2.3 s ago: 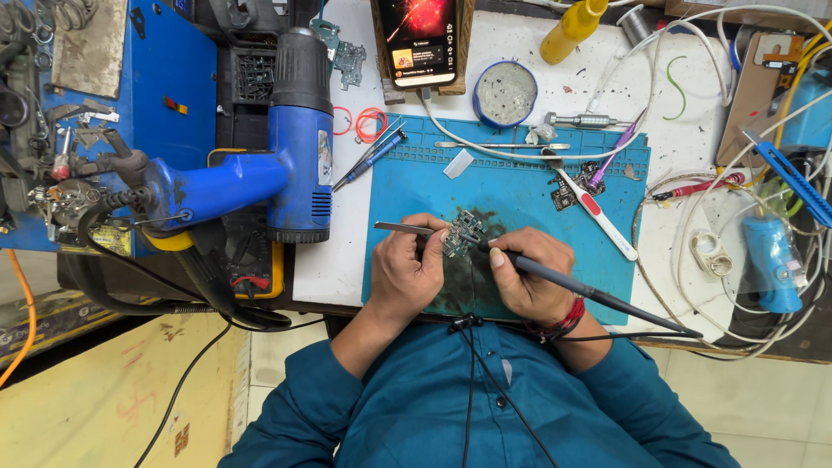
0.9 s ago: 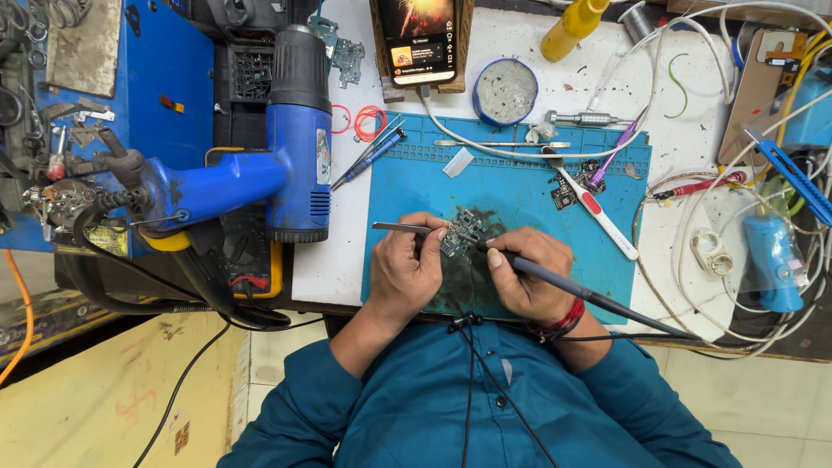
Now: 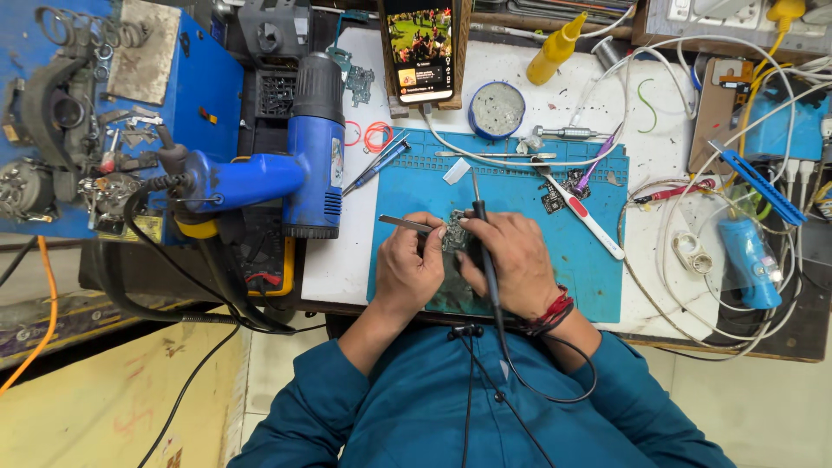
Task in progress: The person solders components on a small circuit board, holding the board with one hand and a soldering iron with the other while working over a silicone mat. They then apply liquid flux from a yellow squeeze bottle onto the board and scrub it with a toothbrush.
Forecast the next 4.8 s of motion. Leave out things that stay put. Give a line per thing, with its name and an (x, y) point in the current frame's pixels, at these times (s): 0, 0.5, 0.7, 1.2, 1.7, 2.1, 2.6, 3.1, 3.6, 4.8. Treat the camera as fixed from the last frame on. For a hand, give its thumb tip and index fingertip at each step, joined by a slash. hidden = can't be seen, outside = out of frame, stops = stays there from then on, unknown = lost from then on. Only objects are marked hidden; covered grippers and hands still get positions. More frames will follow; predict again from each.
soldering iron: (485, 247) (508, 249) (531, 269) (527, 278) (527, 279) (528, 277) (530, 278) (529, 280) (513, 281) (535, 289)
metal tweezers: (412, 225) (405, 229) (409, 233) (412, 237) (414, 238) (414, 237) (415, 238) (415, 239) (414, 242) (412, 246)
left hand: (442, 227)/(436, 223) (440, 231)/(437, 226) (442, 234)/(439, 227) (444, 237)/(440, 231) (446, 238)/(442, 233) (446, 238)/(442, 232) (446, 238)/(442, 232) (447, 239)/(443, 233) stops
right hand: (461, 257)/(467, 220) (481, 247)/(499, 212) (493, 245)/(500, 232) (487, 257)/(490, 254) (486, 258)/(488, 254) (487, 256)/(491, 254) (486, 256)/(490, 253) (487, 257)/(490, 254) (480, 259)/(485, 242) (494, 266)/(497, 261)

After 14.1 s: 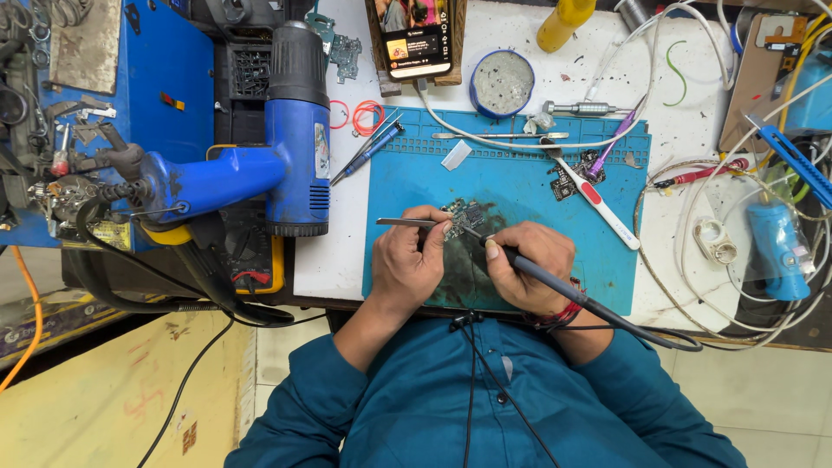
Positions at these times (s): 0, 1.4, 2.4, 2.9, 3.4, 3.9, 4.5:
soldering iron: (532, 268) (532, 275) (537, 280) (586, 297) (187, 110) (181, 26) (161, 30)
small green circuit board: (462, 218) (463, 221) (464, 219) (472, 206) (472, 198) hidden hidden
metal tweezers: (412, 222) (413, 226) (418, 221) (416, 206) (312, 278) (379, 301) (393, 246)
left hand: (447, 222)/(443, 216) (449, 224)/(446, 218) (450, 221)/(445, 215) (456, 206)/(450, 199) (357, 258)/(357, 250) (415, 289)/(410, 282) (419, 255)/(417, 239)
right hand: (488, 241)/(495, 243) (489, 243)/(497, 245) (494, 241)/(499, 244) (542, 217)/(547, 223) (280, 40)/(280, 8) outside (408, 162)/(418, 138)

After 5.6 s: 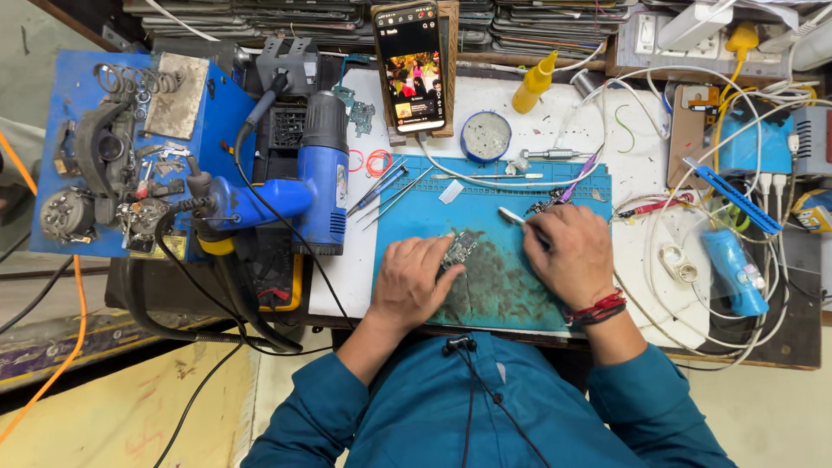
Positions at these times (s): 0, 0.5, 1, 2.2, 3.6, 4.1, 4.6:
white and red toothbrush: (553, 241) (532, 266) (518, 274) (519, 264) (534, 268) (524, 264) (526, 268)
right hand: (524, 230)/(530, 220) (494, 259)/(487, 242) (476, 272)/(467, 256) (475, 267)/(469, 258) (484, 262)/(480, 253) stops

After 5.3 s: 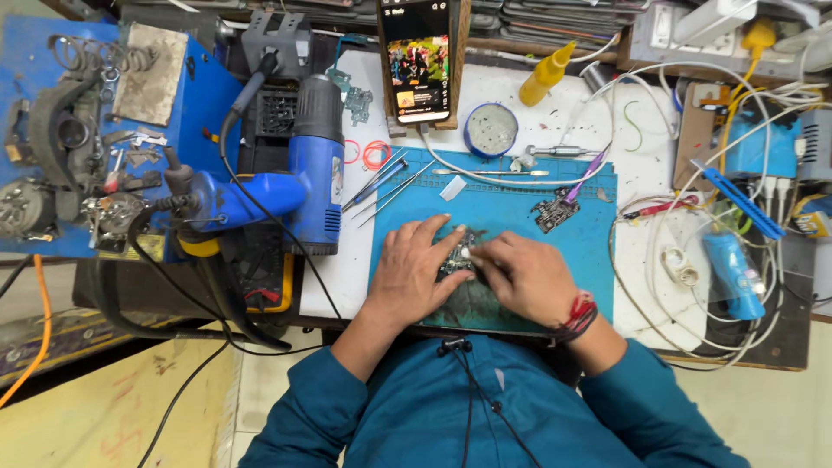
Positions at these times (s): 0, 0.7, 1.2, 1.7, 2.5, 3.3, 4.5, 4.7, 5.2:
white and red toothbrush: (526, 276) (530, 277) (542, 288) (531, 270) (529, 274) (531, 268) stops

